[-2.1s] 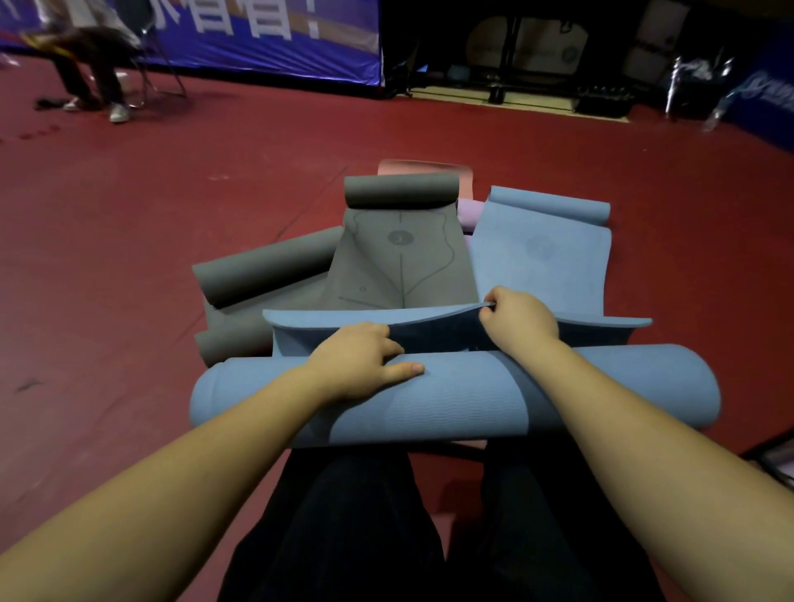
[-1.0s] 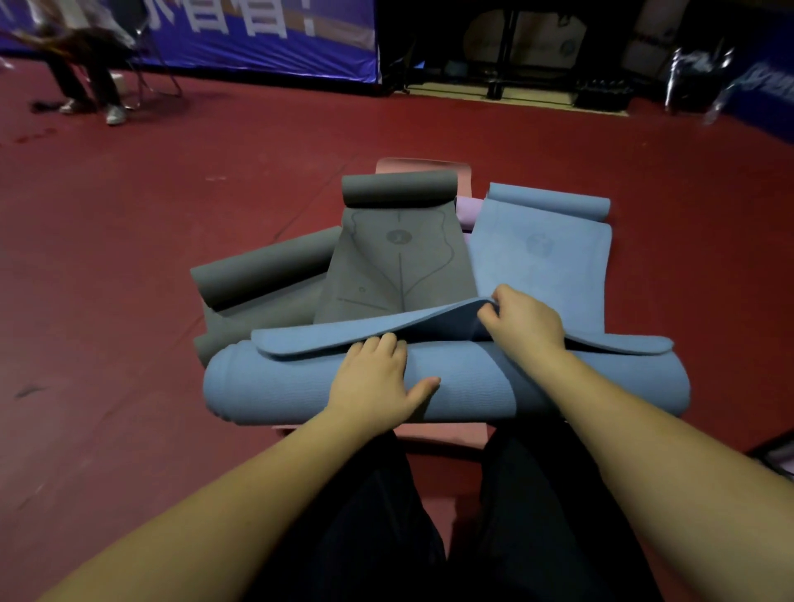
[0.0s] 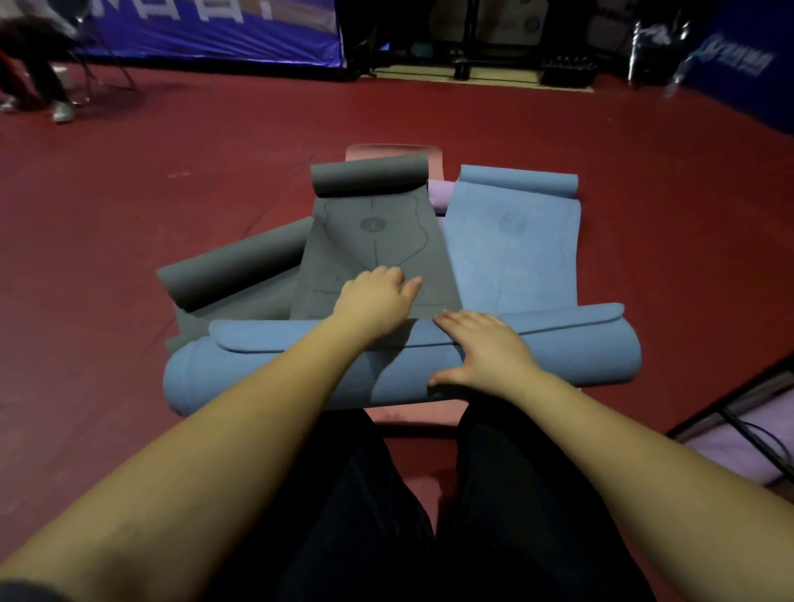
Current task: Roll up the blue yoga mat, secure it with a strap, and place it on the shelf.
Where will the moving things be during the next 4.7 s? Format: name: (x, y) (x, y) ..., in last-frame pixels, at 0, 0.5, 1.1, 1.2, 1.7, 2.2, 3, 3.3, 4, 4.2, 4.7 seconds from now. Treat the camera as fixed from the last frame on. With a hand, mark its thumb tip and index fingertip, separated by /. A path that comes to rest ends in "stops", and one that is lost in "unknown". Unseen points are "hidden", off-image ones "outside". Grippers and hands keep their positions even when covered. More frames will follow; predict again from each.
blue yoga mat: (407, 359) (400, 363) (451, 269) (482, 239) (518, 320) (498, 405) (496, 417) (493, 419) (502, 422) (517, 405) (515, 410)
left hand: (417, 283)/(398, 292) (425, 308)/(390, 317) (427, 223)/(422, 237) (442, 203)/(449, 205) (476, 279)/(501, 313) (467, 370)/(482, 372) (496, 308)/(480, 318) (493, 321)/(490, 330) (497, 304)/(507, 311) (485, 293)/(510, 296) (491, 308)/(493, 298)
right hand: (427, 380)/(435, 309) (464, 379)/(455, 384) (521, 270)/(489, 267) (552, 234)/(513, 235) (544, 360)/(539, 348) (547, 382)/(524, 391) (552, 320)/(546, 328) (553, 334)/(537, 344) (551, 315)/(540, 310) (572, 298)/(560, 298) (553, 315)/(550, 317)

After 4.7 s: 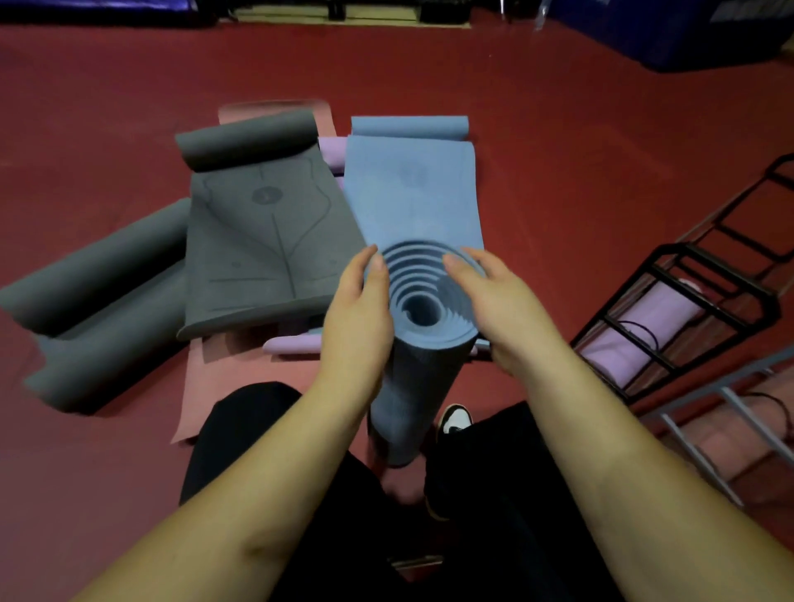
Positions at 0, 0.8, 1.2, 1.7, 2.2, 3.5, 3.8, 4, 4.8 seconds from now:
blue yoga mat: (419, 370) (411, 373) (409, 365) (446, 342) (532, 345) (603, 419) (606, 419) (604, 414) (505, 363)
black strap: hidden hidden hidden hidden hidden (606, 530) (609, 519) (627, 511) (621, 285)
left hand: (375, 271)/(378, 260) (395, 277)/(402, 269) (402, 274)/(410, 272) (470, 242)/(457, 249) (580, 355)/(556, 285) (664, 435)/(641, 391) (659, 433)/(651, 391) (648, 424)/(650, 380) (531, 366)/(533, 287)
right hand: (439, 266)/(441, 267) (438, 269)/(437, 288) (451, 282)/(450, 291) (470, 275)/(478, 238) (586, 305)/(591, 293) (603, 527)/(604, 541) (619, 526)/(612, 533) (644, 520)/(641, 517) (609, 284)/(610, 286)

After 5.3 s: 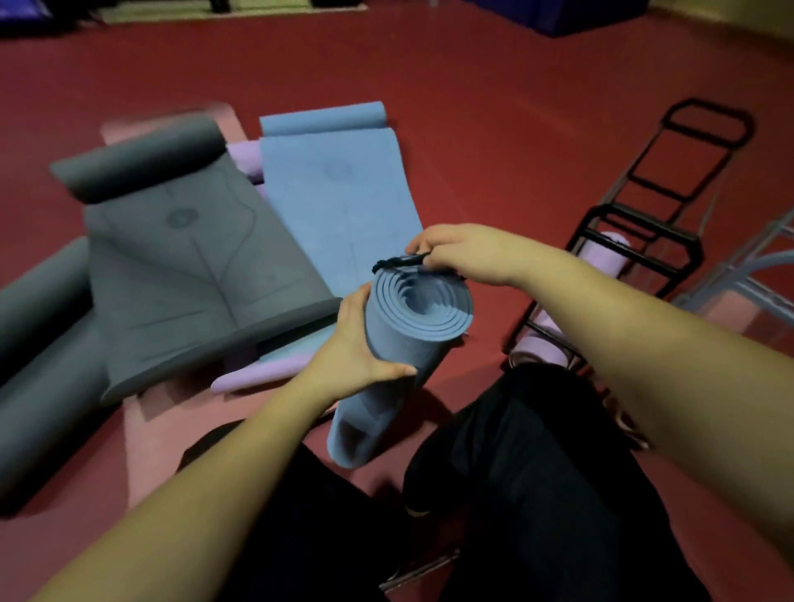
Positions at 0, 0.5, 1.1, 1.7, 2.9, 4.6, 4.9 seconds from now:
blue yoga mat: (391, 379) (371, 359) (365, 358) (358, 363) (324, 338) (340, 348) (331, 352)
black strap: (401, 262) (366, 290) (348, 295) (335, 288) (288, 330) (346, 394) (346, 408)
left hand: (418, 373)/(376, 284) (394, 375)/(353, 271) (391, 362)/(319, 275) (386, 346)/(321, 263) (340, 323)/(263, 257) (307, 374)/(316, 381) (304, 393)/(300, 392)
right hand: (423, 263)/(414, 268) (375, 284)/(389, 297) (357, 287)/(372, 298) (346, 280)/(353, 286) (335, 396)/(351, 390) (381, 364)/(375, 368) (383, 385)/(382, 387)

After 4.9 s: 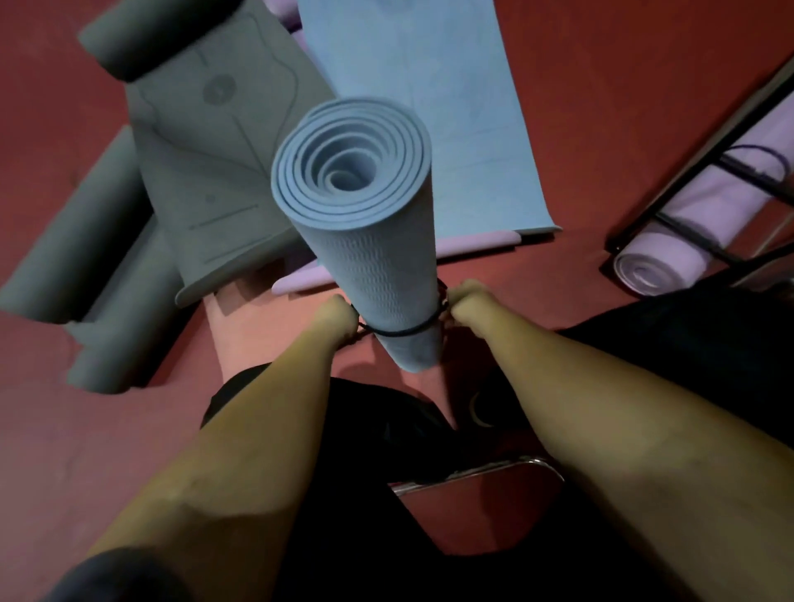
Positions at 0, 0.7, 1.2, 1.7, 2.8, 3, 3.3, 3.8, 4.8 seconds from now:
blue yoga mat: (385, 267) (409, 236) (469, 161) (610, 267) outside outside outside outside outside
black strap: (403, 333) (412, 299) (480, 151) (634, 252) outside outside outside outside outside
left hand: (356, 315)/(352, 311) (378, 275)/(391, 274) (459, 149)/(450, 188) (573, 296)/(551, 219) (703, 351)/(704, 326) (742, 359)/(722, 325) outside/(793, 304) outside outside
right hand: (448, 306)/(446, 311) (447, 312)/(434, 272) (468, 248)/(453, 255) (564, 313)/(535, 325) (675, 374)/(636, 376) (699, 373)/(659, 368) outside/(741, 353) outside outside

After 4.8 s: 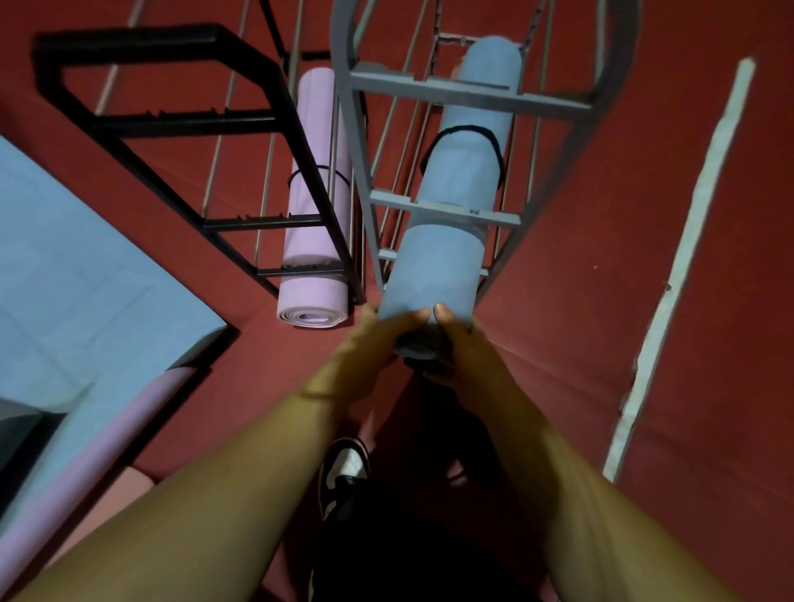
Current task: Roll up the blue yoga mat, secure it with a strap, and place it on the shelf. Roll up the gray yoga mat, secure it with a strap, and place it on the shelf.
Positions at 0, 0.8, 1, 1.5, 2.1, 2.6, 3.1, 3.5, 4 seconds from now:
blue yoga mat: (457, 180) (463, 109) (461, 115) (400, 132) hidden hidden hidden hidden hidden
black strap: (468, 129) (472, 48) (469, 50) (395, 47) hidden hidden hidden hidden hidden
gray yoga mat: (15, 422) (15, 422) (15, 422) (15, 422) (15, 422) outside outside outside outside
left hand: (424, 317)/(401, 310) (449, 223)/(423, 229) (446, 242)/(424, 241) (218, 369)/(216, 385) outside outside outside outside unknown
right hand: (436, 306)/(436, 301) (459, 227)/(456, 237) (456, 226)/(462, 240) (285, 352)/(297, 366) outside outside outside outside unknown

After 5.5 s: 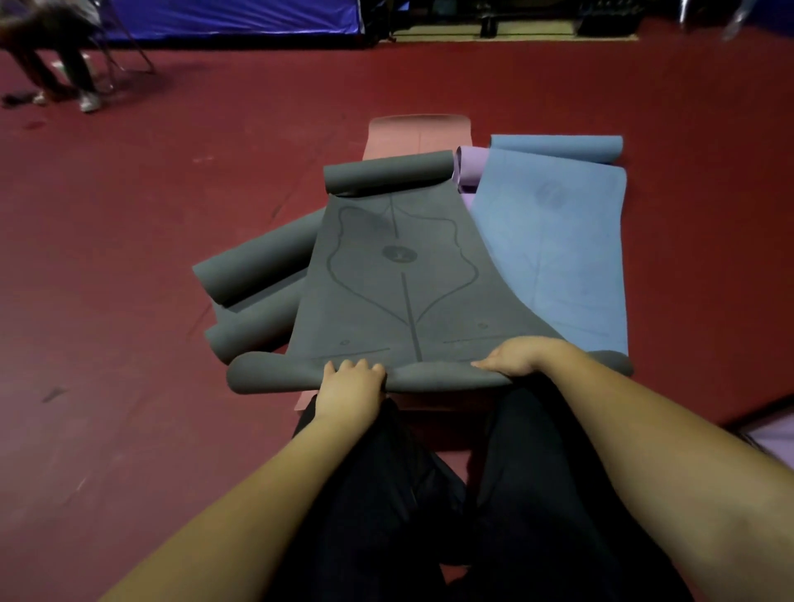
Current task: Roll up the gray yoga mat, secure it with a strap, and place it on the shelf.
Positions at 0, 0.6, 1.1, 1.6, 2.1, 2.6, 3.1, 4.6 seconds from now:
gray yoga mat: (402, 271) (409, 267) (409, 279) (401, 282) (402, 283) (402, 284) (396, 283) (405, 293)
left hand: (385, 388)/(373, 375) (396, 366)/(370, 366) (385, 399)/(361, 406) (381, 365)/(363, 382) (360, 384)/(356, 387) (375, 362)/(357, 378) (374, 391)/(353, 411) (368, 359)/(350, 387)
right hand: (472, 359)/(489, 363) (494, 364)/(508, 345) (489, 373)/(514, 390) (483, 364)/(495, 379) (487, 375)/(508, 392) (474, 376)/(505, 384) (471, 363)/(504, 377) (490, 358)/(503, 371)

